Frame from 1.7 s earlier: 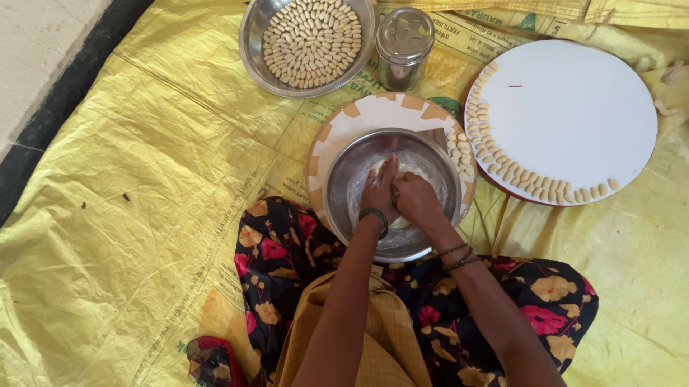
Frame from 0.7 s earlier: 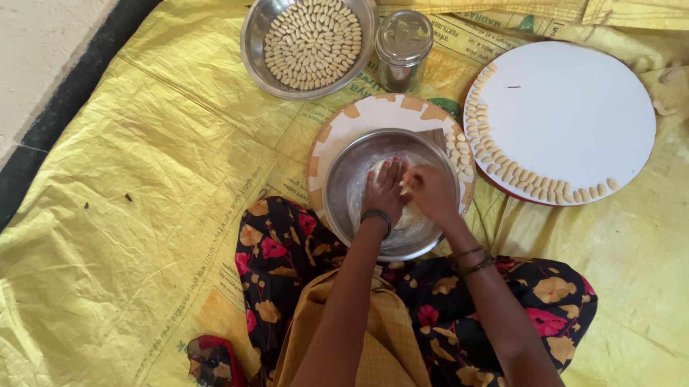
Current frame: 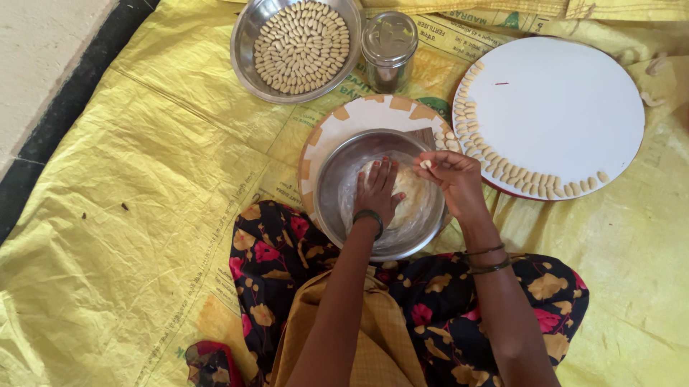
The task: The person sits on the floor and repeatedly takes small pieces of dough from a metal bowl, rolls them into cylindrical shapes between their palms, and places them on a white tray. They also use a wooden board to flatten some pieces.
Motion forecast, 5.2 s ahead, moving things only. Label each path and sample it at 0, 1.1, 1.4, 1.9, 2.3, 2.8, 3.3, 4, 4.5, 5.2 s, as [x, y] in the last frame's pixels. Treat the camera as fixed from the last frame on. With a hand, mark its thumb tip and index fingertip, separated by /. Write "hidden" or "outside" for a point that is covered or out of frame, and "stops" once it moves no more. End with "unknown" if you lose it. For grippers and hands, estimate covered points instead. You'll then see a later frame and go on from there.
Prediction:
small dough piece: [426, 164] [423, 164] [410, 168] [409, 168] [407, 170] [435, 154] [431, 155] [429, 154] [428, 159] [387, 199]
left hand: [403, 195]/[394, 163] [398, 176]/[394, 165] [407, 169]/[410, 173] [406, 169]/[406, 178] [404, 169]/[405, 176] [402, 181]/[399, 175] [389, 193]/[393, 189] [397, 203]/[393, 176] [397, 197]/[394, 180] [348, 160]/[391, 140]
right hand: [432, 166]/[424, 155] [422, 162]/[419, 154] [413, 170]/[409, 161] [410, 177]/[408, 163] [412, 174]/[411, 164] [434, 155]/[432, 147] [440, 154]/[432, 147] [437, 155]/[428, 145] [435, 157]/[427, 152] [388, 219]/[385, 193]

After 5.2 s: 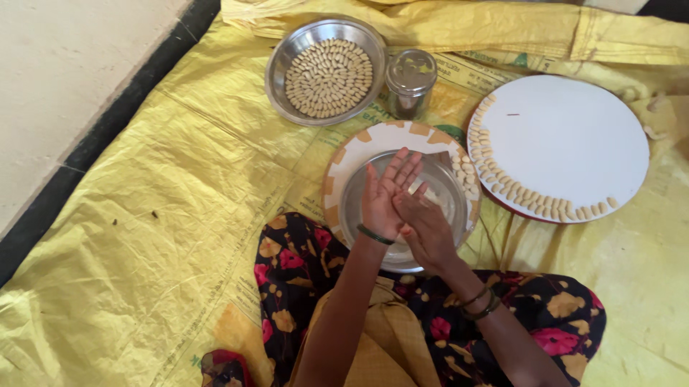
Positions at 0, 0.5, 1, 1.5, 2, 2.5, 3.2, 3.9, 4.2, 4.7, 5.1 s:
small dough piece: [403, 204] [409, 204] [422, 194] [428, 196] [430, 192] [436, 195] [429, 189] [432, 190] [424, 188] [490, 164] [466, 162]
left hand: [367, 167]/[407, 152] [377, 164]/[425, 147] [383, 155]/[436, 138] [392, 151]/[450, 138] [393, 149]/[449, 137] [388, 147]/[444, 133] [388, 147]/[441, 136] [379, 146]/[434, 133] [386, 153]/[427, 145] [413, 224]/[400, 181] [416, 227]/[402, 181]
right hand: [404, 221]/[401, 198] [413, 229]/[402, 198] [438, 224]/[425, 191] [439, 231]/[423, 198] [438, 219]/[429, 192] [449, 221]/[428, 193] [443, 211]/[429, 181] [441, 203]/[430, 175] [430, 192]/[429, 186] [490, 163]/[495, 157] [465, 163]/[466, 157]

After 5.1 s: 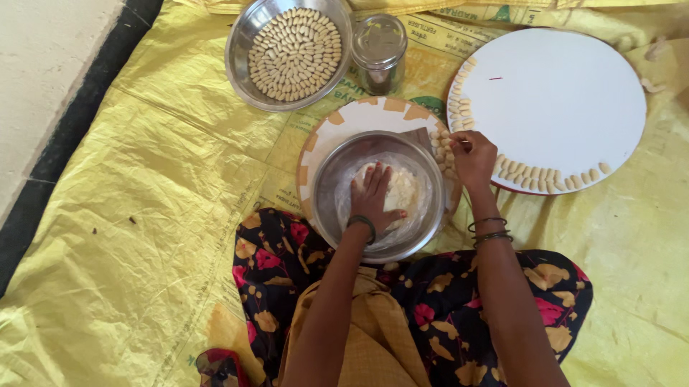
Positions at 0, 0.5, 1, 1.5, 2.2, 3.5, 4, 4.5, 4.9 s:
large lump of dough: [393, 191] [389, 193] [379, 194] [381, 194] [382, 195] [389, 195] stops
small dough piece: hidden hidden hidden [390, 201] [388, 201] [405, 171] stops
left hand: [406, 216]/[387, 167] [407, 217]/[388, 168] [400, 214]/[385, 166] [402, 217]/[385, 166] [403, 215]/[387, 166] [403, 207]/[385, 168] [391, 171]/[390, 161] [405, 176]/[402, 166] [394, 165]/[388, 146]
right hand: [451, 143]/[453, 136] [455, 139]/[452, 132] [388, 202]/[391, 196] [392, 199]/[388, 191] [395, 204]/[392, 198] [407, 175]/[404, 164] [409, 174]/[401, 162] [414, 168]/[409, 160] [407, 171]/[405, 161]

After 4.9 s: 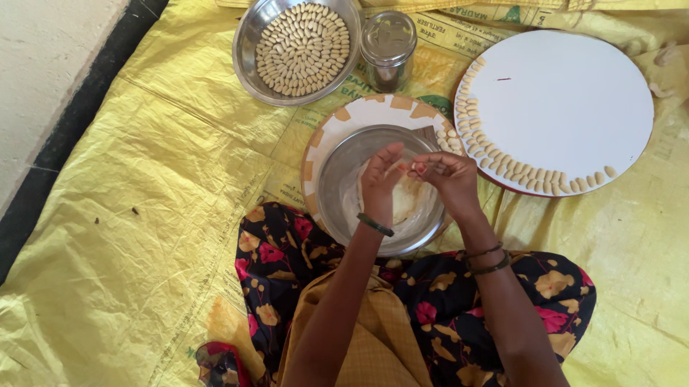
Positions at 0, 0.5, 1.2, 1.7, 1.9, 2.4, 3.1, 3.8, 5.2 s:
small dough piece: [416, 167] [398, 187] [401, 183] [405, 178] [403, 183] [410, 176] [412, 173] [414, 178] [406, 186]
left hand: [405, 161]/[400, 142] [357, 152]/[403, 131] [355, 148]/[407, 126] [345, 150]/[397, 123] [352, 147]/[407, 123] [350, 149]/[403, 122] [353, 148]/[409, 123] [361, 147]/[418, 125] [358, 145]/[414, 121]
right hand: [418, 168]/[415, 159] [401, 204]/[392, 173] [407, 206]/[399, 172] [407, 208]/[397, 174] [409, 207]/[399, 171] [413, 201]/[404, 167] [419, 205]/[411, 170] [418, 206]/[414, 169] [406, 222]/[397, 181]

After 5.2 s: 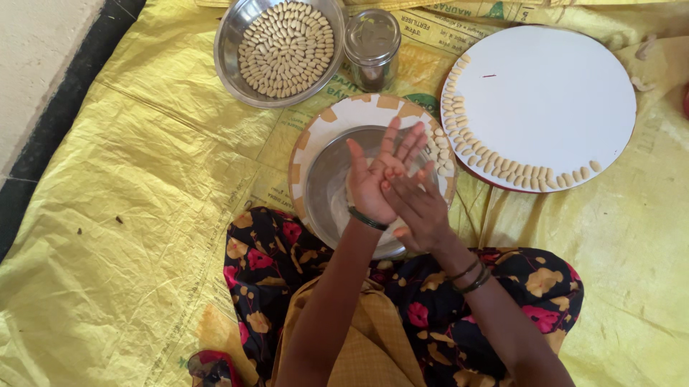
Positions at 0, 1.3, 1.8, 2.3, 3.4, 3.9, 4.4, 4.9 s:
small dough piece: [395, 184] [397, 184] [399, 179] [403, 181] [444, 159] hidden hidden hidden
left hand: [345, 144]/[401, 117] [343, 143]/[404, 115] [346, 142]/[402, 118] [342, 142]/[402, 114] [349, 182]/[319, 157] [318, 183]/[309, 189] [361, 171]/[351, 149] [362, 170]/[361, 169]
right hand: [397, 221]/[387, 180] [404, 220]/[391, 181] [410, 207]/[400, 171] [409, 217]/[394, 179] [444, 157]/[443, 151] [438, 159]/[439, 164] [422, 165]/[439, 180] [425, 160]/[436, 174]

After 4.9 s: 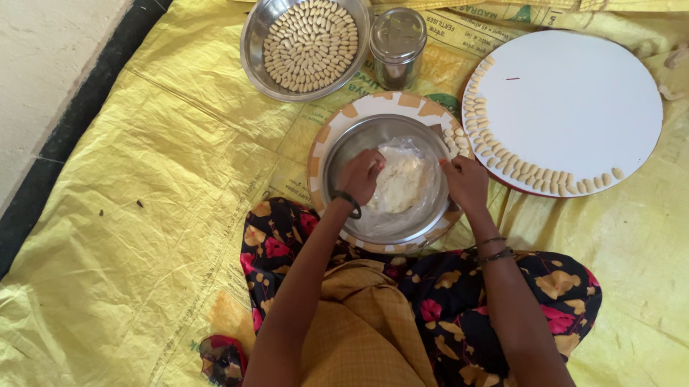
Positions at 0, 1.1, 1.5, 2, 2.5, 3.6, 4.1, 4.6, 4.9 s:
steel mixing bowl: [386, 180] [390, 173] [389, 172] [389, 168] [355, 151] [331, 139] [287, 151] [278, 151] [278, 151]
large lump of dough: [397, 180] [397, 180] [392, 171] [399, 170] [363, 153] [341, 145] [302, 155] [290, 157] [290, 157]
clear plastic wrap: [398, 186] [404, 175] [390, 171] [393, 169] [359, 150] [334, 141] [293, 152] [279, 156] [279, 156]
small wooden board: [437, 131] [437, 131] [437, 131] [437, 131] [437, 131] [433, 174] [414, 188] [401, 178] [399, 161]
left hand: [379, 165]/[378, 165] [385, 162]/[388, 162] [409, 183]/[416, 173] [404, 185]/[398, 150] [373, 166]/[366, 131] [362, 183]/[364, 176] [325, 181]/[325, 173] [329, 168]/[315, 147] [424, 189]/[398, 160]
right hand: [443, 159]/[453, 173] [446, 152]/[455, 167] [445, 152]/[453, 165] [449, 153]/[453, 167] [487, 157]/[481, 158] [439, 189]/[451, 194] [434, 190]/[447, 195] [428, 191]/[439, 199] [445, 184]/[442, 183]

